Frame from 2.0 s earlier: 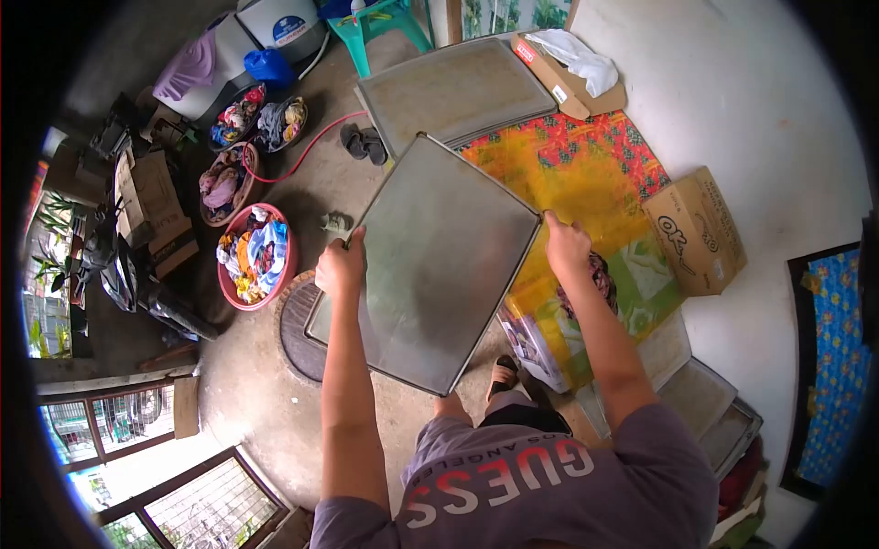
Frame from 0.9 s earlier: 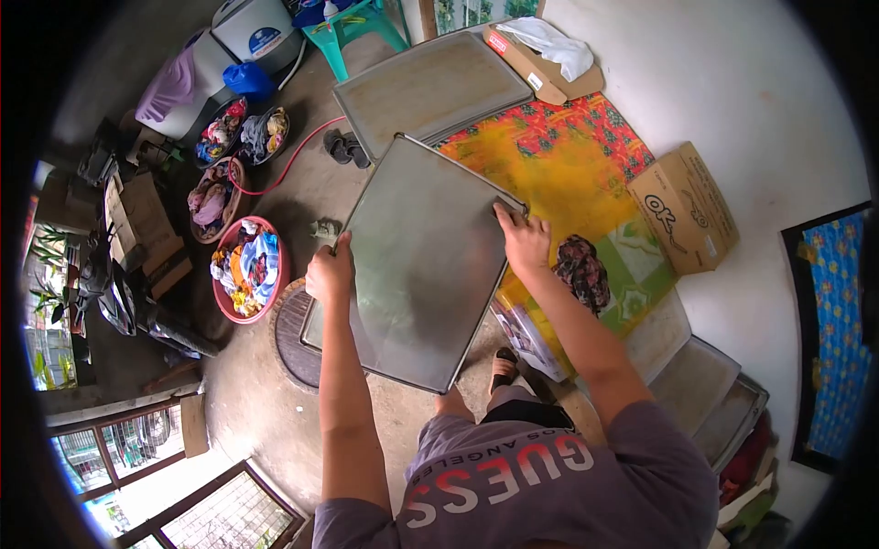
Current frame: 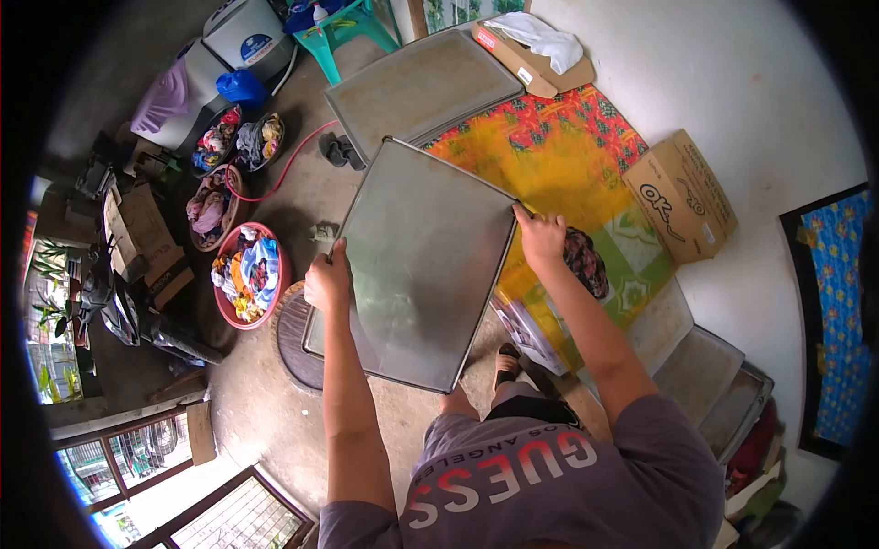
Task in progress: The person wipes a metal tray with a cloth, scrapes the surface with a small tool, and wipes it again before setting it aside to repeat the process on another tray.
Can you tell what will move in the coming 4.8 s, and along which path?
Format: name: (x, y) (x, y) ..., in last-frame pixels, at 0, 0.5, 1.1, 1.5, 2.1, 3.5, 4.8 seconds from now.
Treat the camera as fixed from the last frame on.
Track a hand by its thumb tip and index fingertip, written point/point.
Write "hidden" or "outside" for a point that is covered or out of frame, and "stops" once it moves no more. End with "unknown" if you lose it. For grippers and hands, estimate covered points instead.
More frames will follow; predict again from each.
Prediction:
stained metal baking tray: (415, 262) (418, 261) (423, 261) (425, 257) (514, 269) (436, 256) (442, 265)
black square scraper: (523, 210) (530, 203) (537, 201) (594, 206) (620, 234) stops
dark floral cloth: (584, 264) (584, 264) (584, 264) (584, 264) (584, 264) (613, 253) (491, 276)
right hand: (531, 222)/(519, 209) (542, 211)/(533, 195) (551, 209)/(534, 197) (596, 205)/(606, 191) (631, 252)/(599, 248) (617, 249)/(632, 226) (473, 286)/(467, 262)

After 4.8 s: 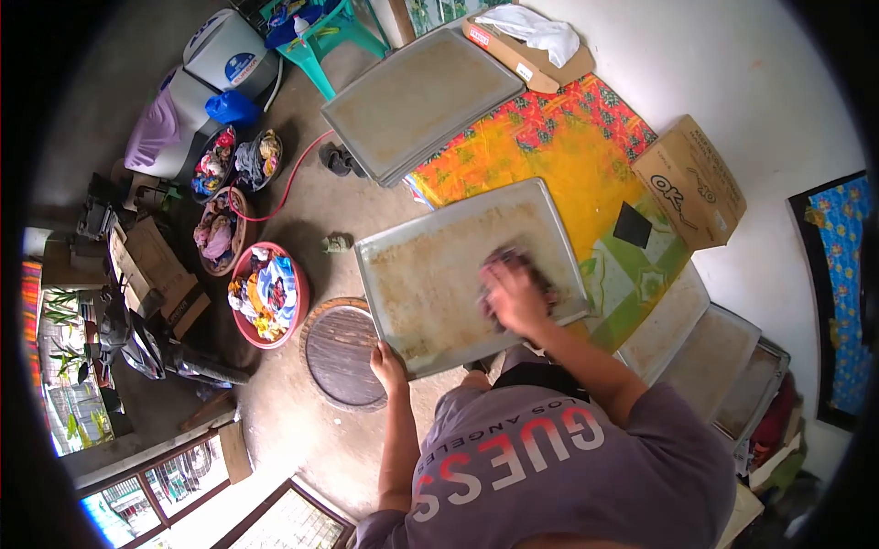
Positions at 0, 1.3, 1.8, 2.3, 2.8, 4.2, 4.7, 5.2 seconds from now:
stained metal baking tray: (464, 274) (406, 282) (398, 210) (413, 204) (410, 207) (484, 166) (476, 192) (491, 228)
dark floral cloth: (515, 285) (621, 115) (529, 208) (591, 208) (512, 269) (499, 304) (501, 325) (574, 237)
left hand: (380, 341)/(390, 347) (338, 369)/(354, 370) (330, 312)/(344, 312) (335, 289)/(348, 293) (333, 301)/(346, 303) (392, 227)/(406, 231) (391, 253)/(403, 253) (407, 278)/(416, 279)
right hand: (499, 296)/(491, 274) (606, 109)/(623, 106) (472, 226)/(467, 211) (591, 184)/(589, 177) (501, 273)/(493, 263) (510, 304)/(498, 289) (513, 316)/(502, 307) (601, 205)/(607, 198)

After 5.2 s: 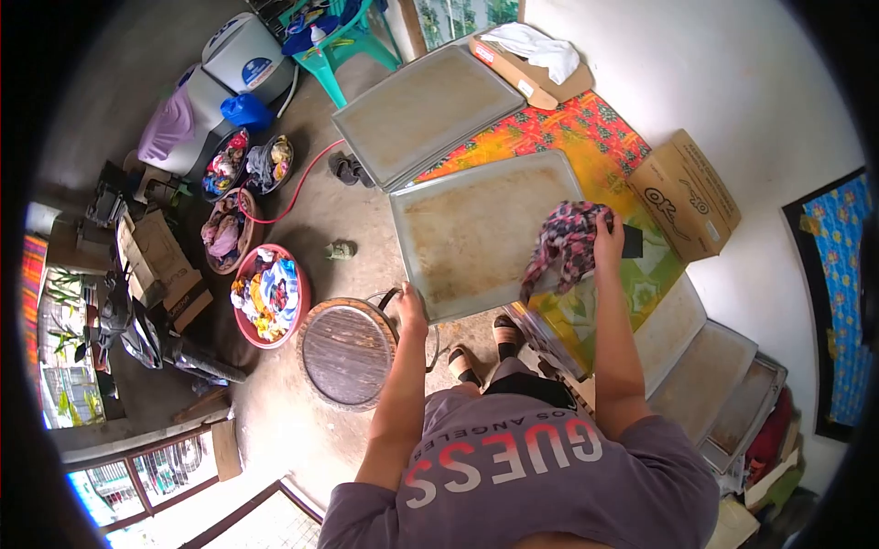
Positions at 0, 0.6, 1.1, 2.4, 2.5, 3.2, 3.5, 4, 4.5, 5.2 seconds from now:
stained metal baking tray: (488, 236) (498, 234) (491, 235) (496, 159) (465, 174) (455, 124) (456, 74) (424, 104) (422, 115) (428, 110)
dark floral cloth: (566, 244) (456, 239) (583, 257) (467, 145) (509, 135) (358, 221) (399, 155) (434, 178) (479, 184) (519, 205)
left hand: (405, 280)/(413, 282) (388, 275)/(411, 278) (416, 288)/(403, 279) (409, 166)/(395, 166) (396, 164)/(382, 164) (365, 122)/(353, 129) (372, 88)/(357, 99) (408, 144)/(402, 145) (408, 170)/(407, 170) (457, 216)/(461, 209)
right hand: (592, 214)/(599, 207) (428, 248)/(412, 229) (585, 258)/(582, 240) (465, 143)/(510, 123) (523, 116)/(566, 111) (357, 188)/(343, 187) (393, 109)/(380, 109) (430, 141)/(424, 140) (493, 169)/(491, 159) (539, 196)/(539, 188)

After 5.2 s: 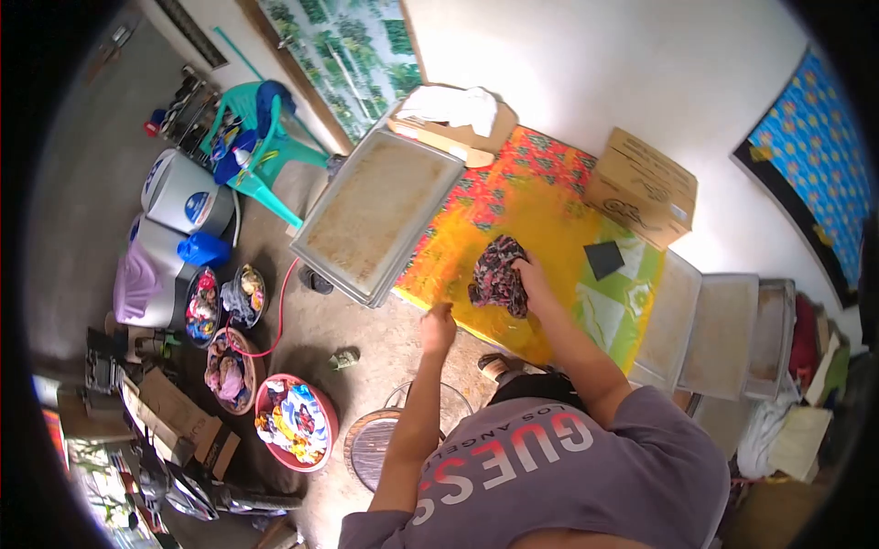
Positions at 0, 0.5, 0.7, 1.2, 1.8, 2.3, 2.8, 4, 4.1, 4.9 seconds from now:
dark floral cloth: (499, 274) (562, 321) (566, 318) (582, 311) stops
gray metal baking tray: hidden (639, 371) (639, 371) (639, 371) (639, 371) (655, 378) (672, 381) (689, 389) (692, 391) (677, 414)
metal baking tray: (669, 316) (669, 316) (669, 316) (669, 316) (669, 316) (668, 309) (663, 308) (694, 315) (694, 314) (685, 317)
left hand: (447, 309)/(448, 301) (515, 361)/(508, 357) (561, 377)/(543, 355) (662, 383)/(653, 377) (615, 371)/(612, 372) (639, 382)/(633, 380) (654, 407)/(652, 395) (669, 408)/(668, 400) (675, 407)/(672, 399) (654, 423)/(654, 420)
right hand: (514, 265)/(511, 254) (574, 307)/(582, 291) (583, 300)/(609, 287) (668, 344)/(677, 339) (666, 363)/(668, 364) (683, 349)/(681, 357) (680, 334)/(683, 332) (681, 352)/(676, 347) (681, 350)/(677, 345) (676, 357)/(666, 353)

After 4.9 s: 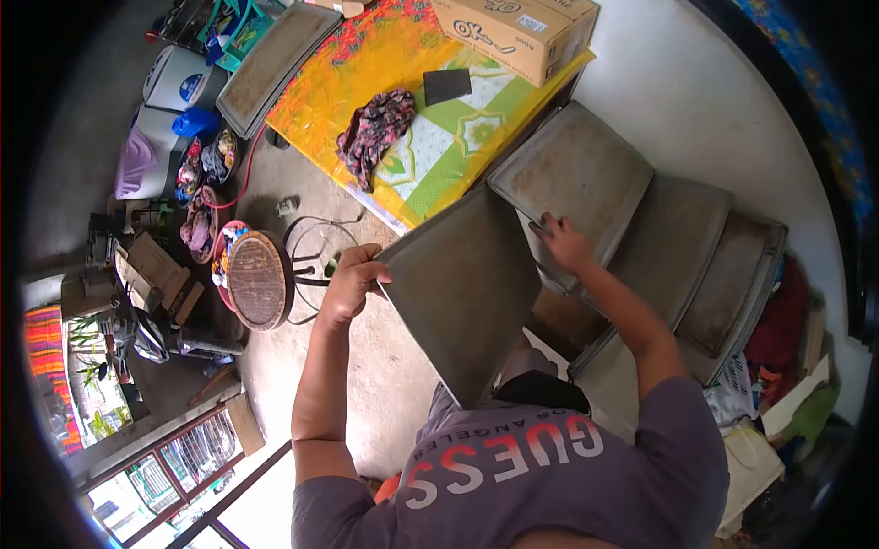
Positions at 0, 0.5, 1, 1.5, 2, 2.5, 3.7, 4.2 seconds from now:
black square scraper: (446, 85) (446, 85) (446, 85) (446, 85) (446, 85) (446, 85) (394, 64) (347, 77)
gray metal baking tray: (463, 291) (394, 290) (329, 280) (316, 221) (306, 158) (317, 133) (326, 126) (330, 120)
left hand: (384, 272)/(388, 270) (360, 297)/(353, 293) (268, 279)/(249, 287) (205, 203)/(217, 205) (251, 215)/(258, 212) (250, 192)/(255, 190) (276, 186)/(286, 187) (277, 179)/(287, 180)
right hand: (552, 239)/(532, 225) (535, 253)/(528, 246) (494, 254)/(498, 232) (452, 186)/(451, 193) (386, 101)/(384, 103) (405, 144)/(400, 126) (389, 65)/(414, 43) (343, 90)/(359, 69)

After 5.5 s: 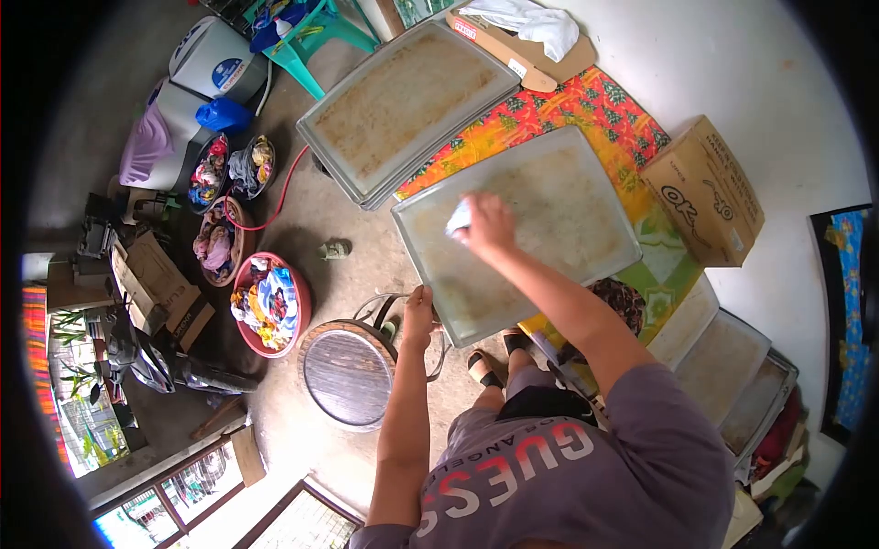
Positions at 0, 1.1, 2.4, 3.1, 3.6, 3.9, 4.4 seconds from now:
black square scraper: (461, 217) (613, 236) (575, 165) (553, 156) (450, 228) (435, 207) (433, 231)
right hand: (474, 213)/(492, 189) (591, 244)/(618, 240) (569, 171)/(594, 162) (532, 165)/(557, 150) (462, 217)/(472, 184) (441, 217)/(448, 185) (442, 236)/(449, 198)

